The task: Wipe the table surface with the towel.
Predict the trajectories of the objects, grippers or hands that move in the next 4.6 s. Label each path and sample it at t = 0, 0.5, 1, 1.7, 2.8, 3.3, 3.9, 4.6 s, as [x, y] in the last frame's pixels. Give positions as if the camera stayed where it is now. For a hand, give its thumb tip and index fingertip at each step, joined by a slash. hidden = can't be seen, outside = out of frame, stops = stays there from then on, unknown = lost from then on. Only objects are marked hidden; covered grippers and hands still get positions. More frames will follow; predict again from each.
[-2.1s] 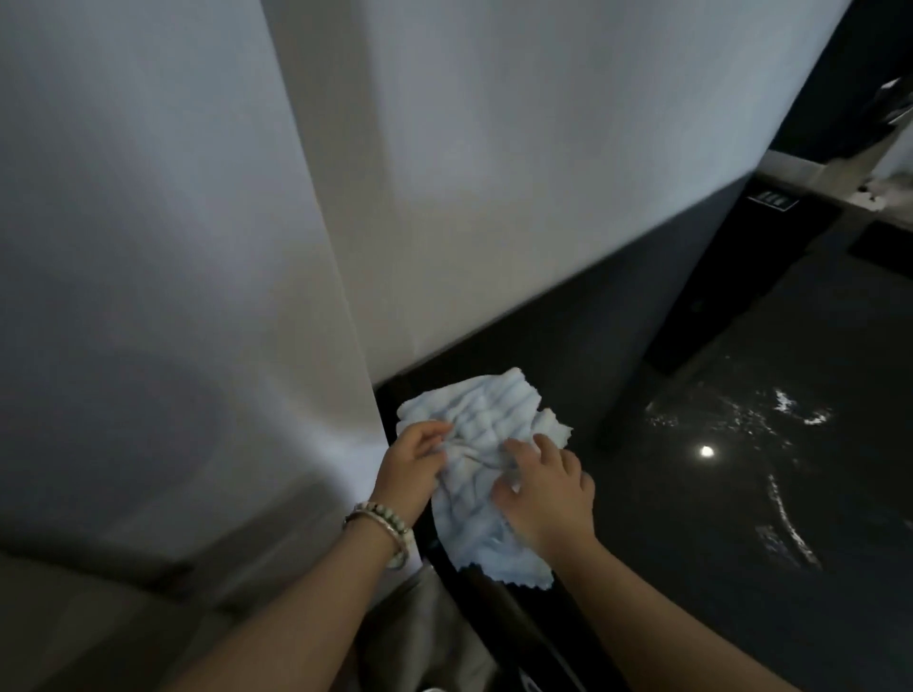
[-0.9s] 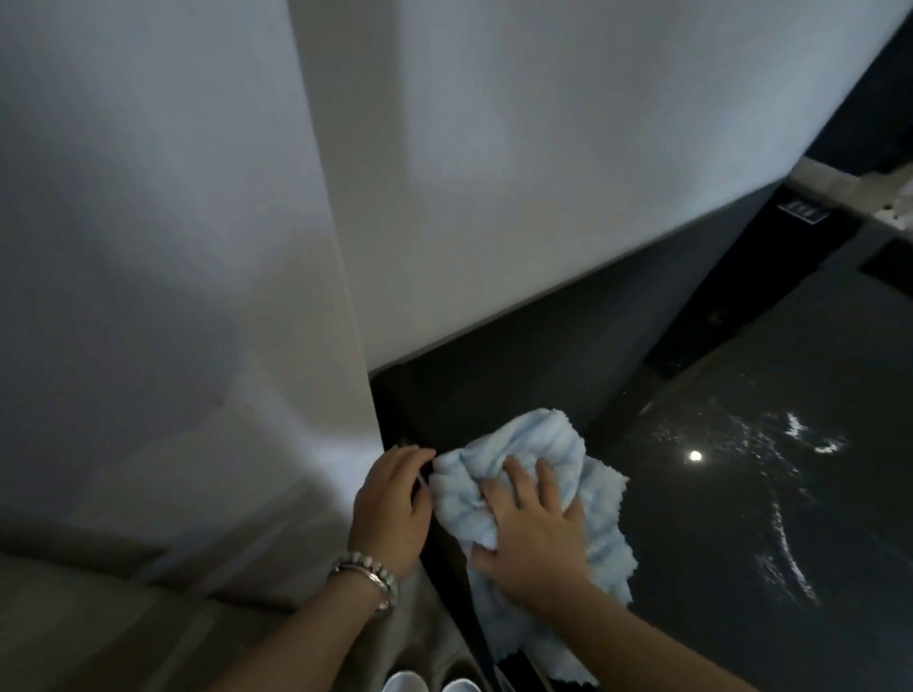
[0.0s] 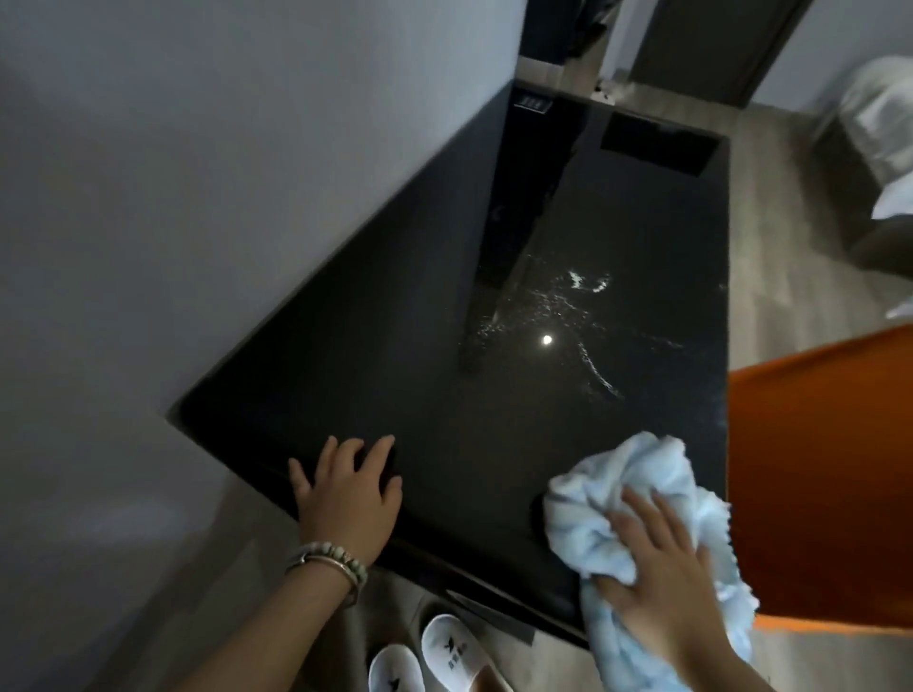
light blue towel: [645, 549] [679, 523] [684, 486] [661, 375] [707, 368] [695, 331] [667, 291] [625, 263]
left hand: [396, 464]/[387, 422] [435, 456]/[414, 415] [476, 419]/[448, 381] [470, 393]/[439, 367] [481, 353]/[419, 296] [478, 354]/[416, 304] stops
right hand: [586, 586]/[591, 522] [619, 491]/[650, 452] [644, 493]/[652, 460] [644, 350]/[636, 331] [673, 350]/[696, 330] [634, 305]/[679, 296] [608, 277]/[628, 254] [573, 244]/[592, 225]

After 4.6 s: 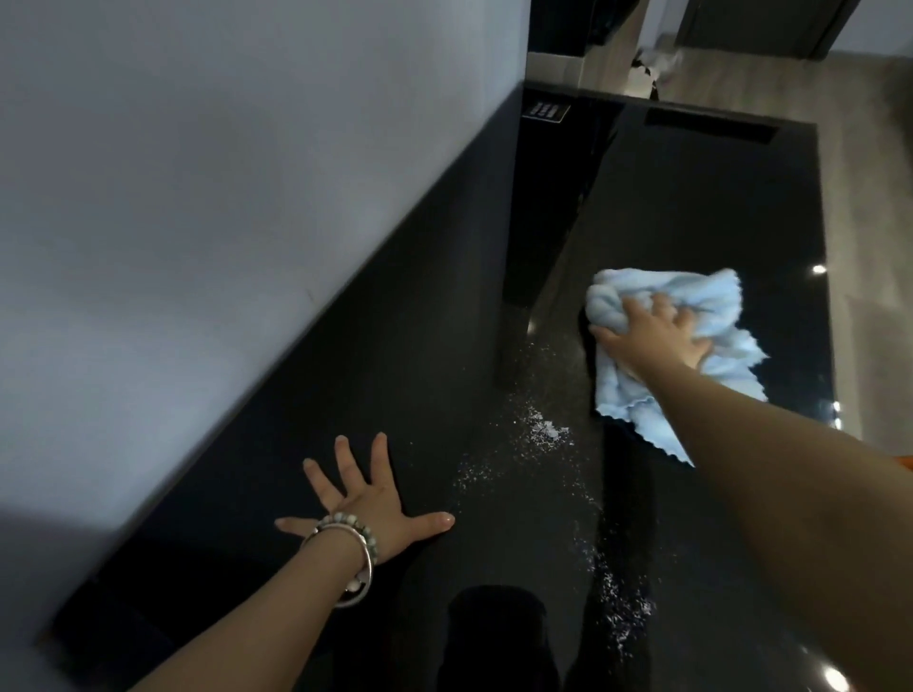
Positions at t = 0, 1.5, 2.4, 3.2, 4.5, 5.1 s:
light blue towel: [671, 350] [568, 372] [395, 556] [499, 596] [232, 636] [199, 661]
left hand: [456, 518]/[380, 433] [357, 484]/[333, 432] [224, 552]/[228, 508] [252, 607]/[261, 545] outside outside
right hand: [594, 325]/[622, 292] [503, 371]/[508, 329] [322, 528]/[337, 476] [436, 620]/[441, 549] [158, 644]/[141, 570] outside/[112, 680]

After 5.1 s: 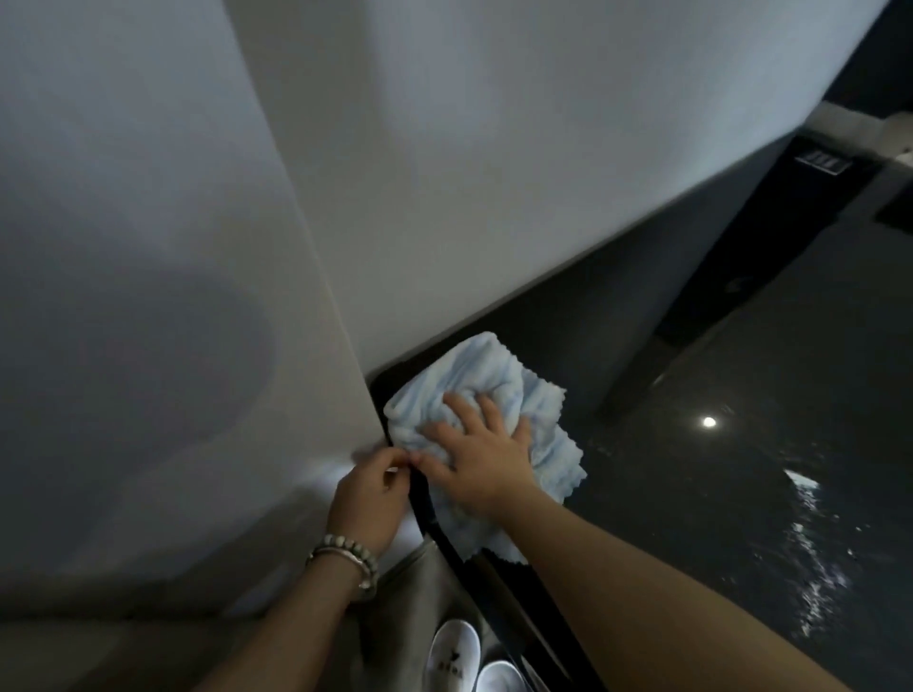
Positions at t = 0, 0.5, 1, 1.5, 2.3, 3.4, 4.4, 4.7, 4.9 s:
light blue towel: [482, 435] [579, 531] outside outside outside outside [859, 448] [791, 442] [797, 389]
left hand: [402, 466]/[413, 458] [472, 508]/[469, 462] outside/[645, 632] outside/[683, 654] outside/[719, 602] [742, 607]/[671, 515] [628, 537]/[571, 482] [613, 502]/[561, 467] [618, 501]/[561, 463]
right hand: [416, 449]/[420, 421] [524, 556]/[514, 503] outside outside outside outside [794, 415]/[782, 385] [755, 420]/[737, 397] [723, 381]/[724, 345]

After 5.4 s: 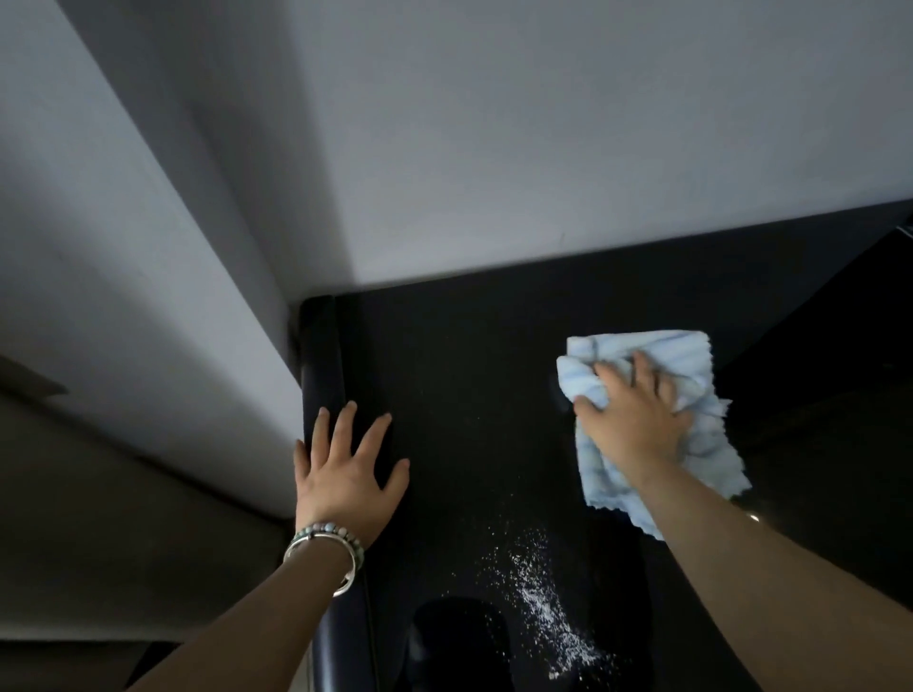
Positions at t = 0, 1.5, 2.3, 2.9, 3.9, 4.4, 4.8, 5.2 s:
light blue towel: [651, 421] [474, 438] [515, 521] [646, 549] [667, 630] [631, 633] [641, 515] [470, 521]
left hand: [406, 452]/[384, 403] [397, 583]/[339, 464] [375, 586]/[355, 499] [397, 581]/[371, 513] [399, 590]/[371, 525] [408, 591]/[371, 526] [379, 588]/[328, 510] [335, 601]/[330, 521]
right hand: [584, 398]/[593, 365] [425, 450]/[399, 414] [497, 523]/[453, 547] [604, 535]/[594, 488] [639, 608]/[628, 562] [610, 622]/[594, 563] [571, 498]/[586, 442] [450, 553]/[399, 542]

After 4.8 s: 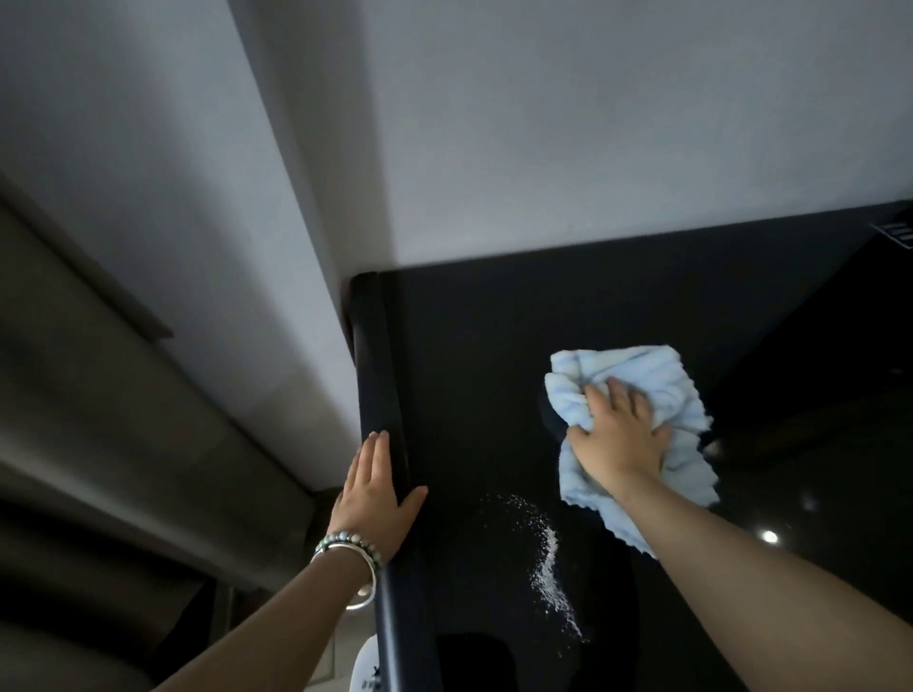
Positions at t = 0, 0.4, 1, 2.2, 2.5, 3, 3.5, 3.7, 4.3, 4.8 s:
light blue towel: [631, 432] [493, 429] [536, 478] outside outside outside outside [810, 661] outside [874, 606]
left hand: [421, 477]/[381, 420] [385, 489]/[381, 432] [401, 499]/[403, 447] outside outside outside/[390, 681] outside/[457, 639] [521, 684]/[485, 618] [634, 648]/[586, 570] [625, 667]/[586, 575]
right hand: [574, 420]/[587, 379] [476, 453]/[436, 445] [530, 489]/[488, 477] outside outside outside outside [725, 646]/[718, 605] [837, 589]/[875, 539] [810, 615]/[803, 550]

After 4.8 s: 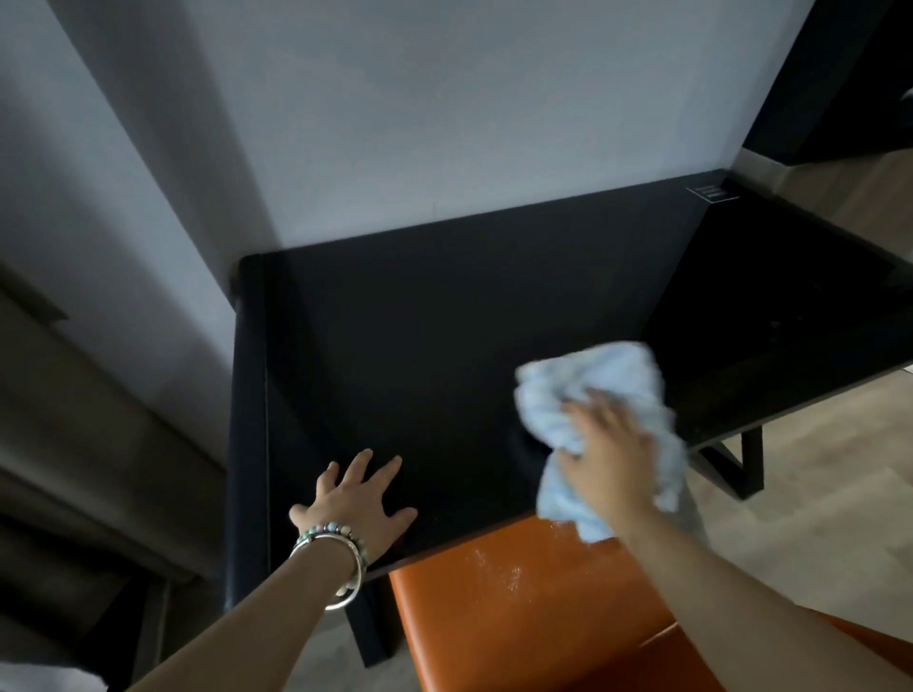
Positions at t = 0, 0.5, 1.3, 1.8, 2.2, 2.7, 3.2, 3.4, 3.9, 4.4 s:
light blue towel: [602, 432] [514, 464] [352, 398] [265, 550] [353, 514] [382, 542] [360, 596] [396, 544] [376, 632] outside
left hand: [416, 501]/[397, 445] [284, 517]/[286, 465] [141, 594]/[136, 543] [115, 600]/[120, 565] [131, 607]/[141, 573] [163, 592]/[177, 568] [248, 534]/[251, 506] [272, 528]/[273, 502] [275, 527]/[273, 505] [383, 623]/[384, 598]
right hand: [561, 448]/[560, 404] [477, 465]/[475, 419] [290, 402]/[296, 366] [234, 608]/[197, 604] [296, 554]/[286, 500] [340, 612]/[324, 561] [339, 682]/[309, 645] [390, 598]/[363, 561] [360, 610]/[342, 575] outside/[393, 628]

